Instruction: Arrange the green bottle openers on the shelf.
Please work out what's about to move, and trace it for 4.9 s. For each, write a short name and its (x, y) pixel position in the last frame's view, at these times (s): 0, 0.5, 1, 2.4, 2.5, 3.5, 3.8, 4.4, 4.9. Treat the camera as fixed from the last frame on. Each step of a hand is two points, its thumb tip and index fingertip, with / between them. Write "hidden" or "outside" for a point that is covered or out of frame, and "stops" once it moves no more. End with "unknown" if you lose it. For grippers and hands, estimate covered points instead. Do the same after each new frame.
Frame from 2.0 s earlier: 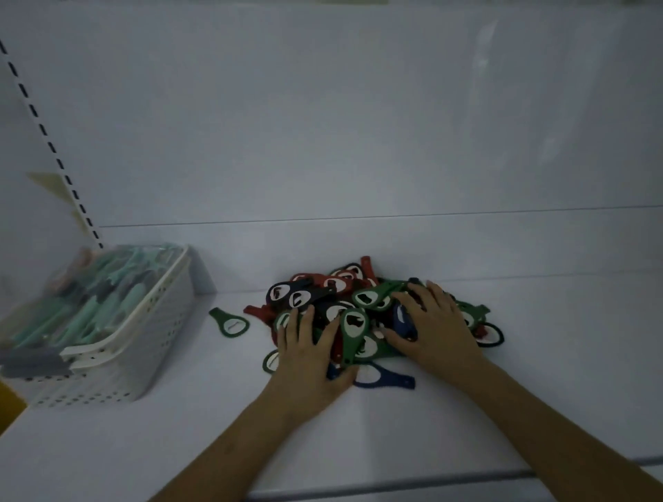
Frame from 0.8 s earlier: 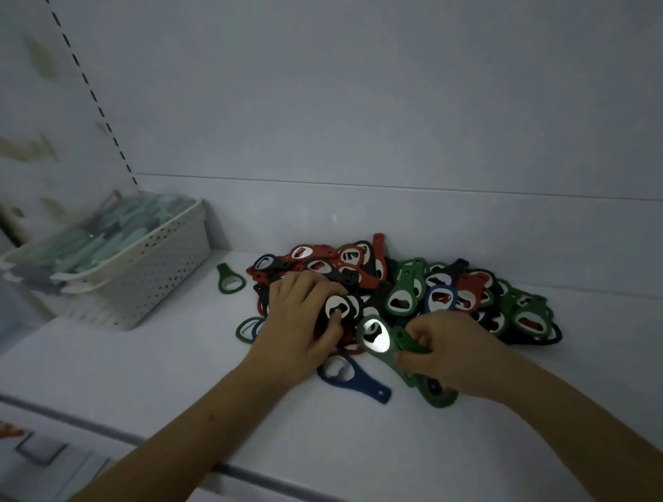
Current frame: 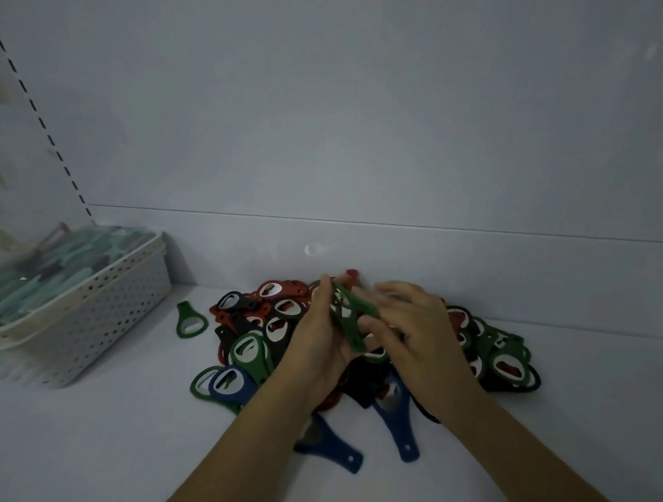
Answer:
stack of green bottle openers: (349, 315) (322, 315) (324, 312) (351, 349) (348, 350) (195, 316) (183, 325) (187, 302) (194, 308)
green bottle opener: (252, 356) (252, 356) (252, 356) (252, 356) (252, 356) (252, 356) (252, 356) (251, 340) (195, 286)
green bottle opener: (379, 331) (379, 331) (387, 312) (391, 305) (384, 317) hidden hidden hidden hidden
left hand: (335, 275)/(364, 278) (340, 299)/(325, 270) (336, 304)/(317, 264) (361, 307)/(388, 309) (354, 300)/(394, 321) (198, 299)/(203, 283) (192, 306)/(197, 288) (184, 278)/(191, 258) (188, 279)/(199, 266)
right hand: (369, 311)/(357, 286) (366, 342)/(386, 289) (384, 331)/(387, 295) (414, 302)/(405, 291) (405, 310)/(398, 292) (282, 359)/(301, 364) (244, 357)/(261, 343) (285, 413)/(275, 375) (195, 300)/(206, 296)

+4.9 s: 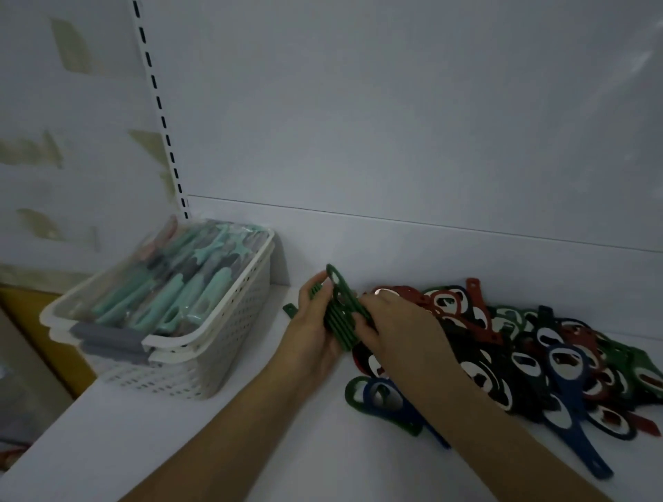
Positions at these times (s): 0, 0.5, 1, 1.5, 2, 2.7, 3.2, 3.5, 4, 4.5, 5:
stack of green bottle openers: (339, 316) (327, 315) (310, 313) (328, 314) (339, 327) (292, 303) (298, 301) (315, 321) (341, 338) (525, 356) (622, 363)
green bottle opener: (291, 311) (291, 311) (291, 311) (291, 311) (291, 311) (318, 331) (342, 286) (366, 298) hidden hidden hidden
green bottle opener: (374, 404) (374, 404) (369, 399) (387, 316) hidden hidden hidden hidden hidden hidden hidden
left hand: (334, 284)/(336, 271) (335, 293)/(331, 270) (324, 296)/(312, 270) (346, 303)/(332, 263) (363, 320)/(355, 273) (302, 275)/(289, 250) (304, 276)/(302, 250) (320, 285)/(331, 271) (358, 309)/(368, 294) (548, 324)/(540, 309) (642, 331)/(631, 315)
right hand: (351, 308)/(354, 304) (344, 323)/(362, 326) (348, 411)/(356, 371) (394, 298)/(390, 312) (378, 306)/(366, 305) (303, 341)/(321, 330) (363, 277)/(367, 290) (381, 262)/(368, 272) (359, 279)/(365, 258) (616, 351)/(611, 332) outside/(647, 334)

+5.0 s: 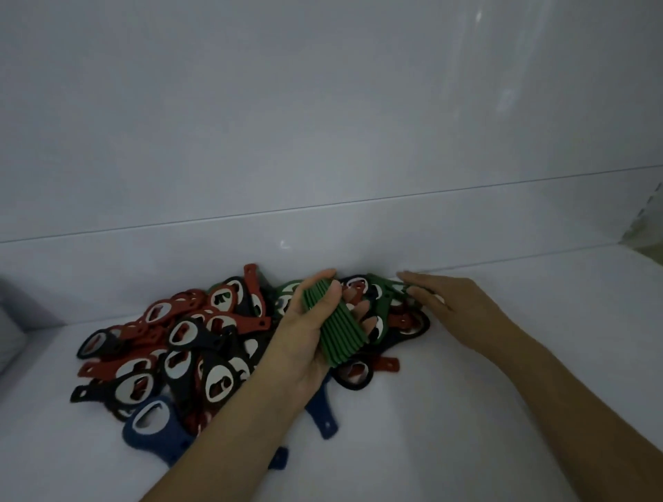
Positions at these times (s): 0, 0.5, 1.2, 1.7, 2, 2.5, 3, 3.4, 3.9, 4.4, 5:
stack of green bottle openers: (335, 322) (371, 321) (361, 322) (380, 344) (404, 351) (613, 308) (626, 252) (640, 250) (661, 246) hidden hidden
left hand: (343, 287)/(345, 271) (399, 335)/(377, 272) (370, 304)/(359, 273) (391, 333)/(394, 309) (413, 332)/(415, 324) (542, 340)/(543, 330) (605, 269)/(603, 274) (625, 235)/(642, 237) (653, 216)/outside (598, 303)/(580, 286) (394, 329)/(368, 302)
right hand: (410, 285)/(395, 275) (403, 267)/(383, 306) (351, 370)/(335, 354) (382, 384)/(382, 378) (398, 394)/(398, 381) (606, 335)/(621, 346) (631, 274)/(634, 262) (635, 244)/(630, 253) outside/(644, 234) (662, 180)/(638, 186) (394, 291)/(390, 279)

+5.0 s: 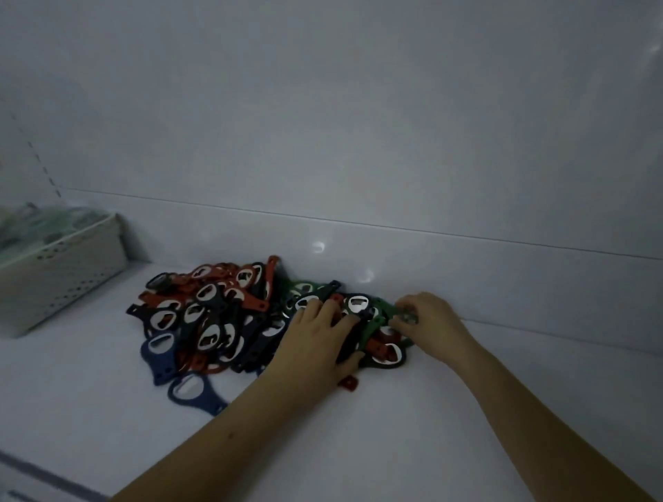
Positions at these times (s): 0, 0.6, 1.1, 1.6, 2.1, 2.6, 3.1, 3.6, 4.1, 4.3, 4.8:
stack of green bottle openers: hidden (358, 314) (350, 313) (344, 317) (328, 295) (313, 289) (303, 293) (278, 281) (263, 273) (260, 286) (221, 265)
green bottle opener: (394, 312) (406, 295) (400, 294) (374, 291) hidden hidden hidden hidden hidden hidden hidden
green bottle opener: hidden hidden hidden hidden hidden (371, 312) (380, 254) hidden hidden hidden hidden
green bottle opener: hidden hidden hidden hidden hidden hidden hidden (346, 312) (362, 282) (289, 257) hidden
left hand: (362, 352)/(355, 320) (344, 329)/(341, 326) (334, 319)/(331, 320) (328, 300)/(333, 298) (319, 299)/(318, 278) (310, 291)/(317, 284) (299, 292)/(315, 287) (283, 293)/(288, 267) (272, 281)/(287, 275) (259, 257)/(288, 276) (238, 249)/(240, 259)
right hand: (392, 321)/(395, 309) (409, 296)/(411, 298) (402, 294)/(402, 296) (379, 296)/(377, 289) (370, 304)/(368, 282) (358, 316)/(375, 313) (391, 261)/(396, 260) (328, 329)/(330, 306) (374, 270)/(371, 266) (309, 268)/(311, 257) (278, 300)/(292, 305)

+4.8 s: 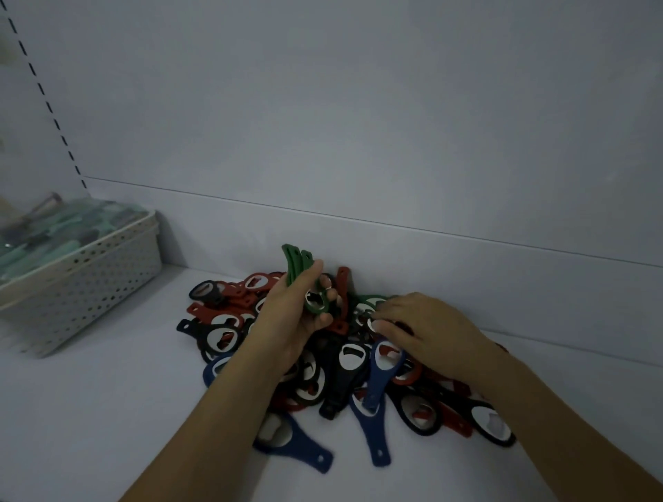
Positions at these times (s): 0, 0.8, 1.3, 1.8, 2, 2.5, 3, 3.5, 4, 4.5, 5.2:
stack of green bottle openers: (305, 278) (321, 287) (328, 292) (314, 282) (314, 281) (326, 285) (358, 301) (377, 320) (387, 312) (394, 316) (504, 370)
green bottle opener: (368, 307) (383, 289) hidden hidden hidden hidden hidden hidden hidden hidden hidden
green bottle opener: hidden hidden hidden (472, 337) (472, 337) (472, 337) (472, 337) (472, 337) (493, 348) (480, 314) hidden
left hand: (325, 260)/(327, 272) (337, 282)/(342, 274) (325, 264)/(351, 274) (335, 276)/(332, 269) (330, 270)/(338, 270) (338, 275)/(349, 269) (386, 325)/(373, 307) (401, 328)/(402, 320) (414, 322)/(412, 305) (416, 312)/(425, 311) (527, 411)/(524, 379)
right hand: (376, 322)/(373, 325) (388, 283)/(402, 281) (347, 272)/(345, 286) (355, 311)/(365, 302) (370, 298)/(378, 307) (356, 248)/(353, 272) (338, 285)/(341, 269) (440, 258)/(435, 277) (480, 343)/(504, 337) (488, 293)/(477, 283) (499, 333)/(486, 315)

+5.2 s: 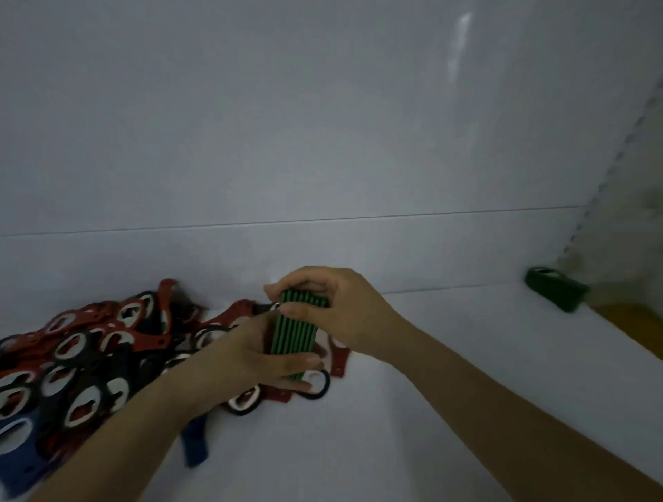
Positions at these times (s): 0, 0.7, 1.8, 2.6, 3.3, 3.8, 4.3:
stack of green bottle openers: (296, 331) (515, 296) (565, 295) hidden hidden hidden hidden
blue bottle opener: hidden hidden hidden hidden (213, 343) (163, 317) (206, 326)
bunch of black and red bottle openers: hidden hidden hidden hidden (311, 297) (292, 296) (288, 300)
left hand: (317, 359)/(320, 333) (527, 314)/(501, 305) (565, 271)/(568, 287) (323, 370)/(308, 353) (226, 350)/(229, 309) (178, 300)/(179, 295) (229, 326)/(211, 284)
right hand: (284, 301)/(274, 289) (621, 269)/(607, 276) (600, 256)/(561, 280) (303, 335)/(282, 302) (317, 310)/(311, 297) (304, 280)/(301, 280) (290, 299)/(289, 282)

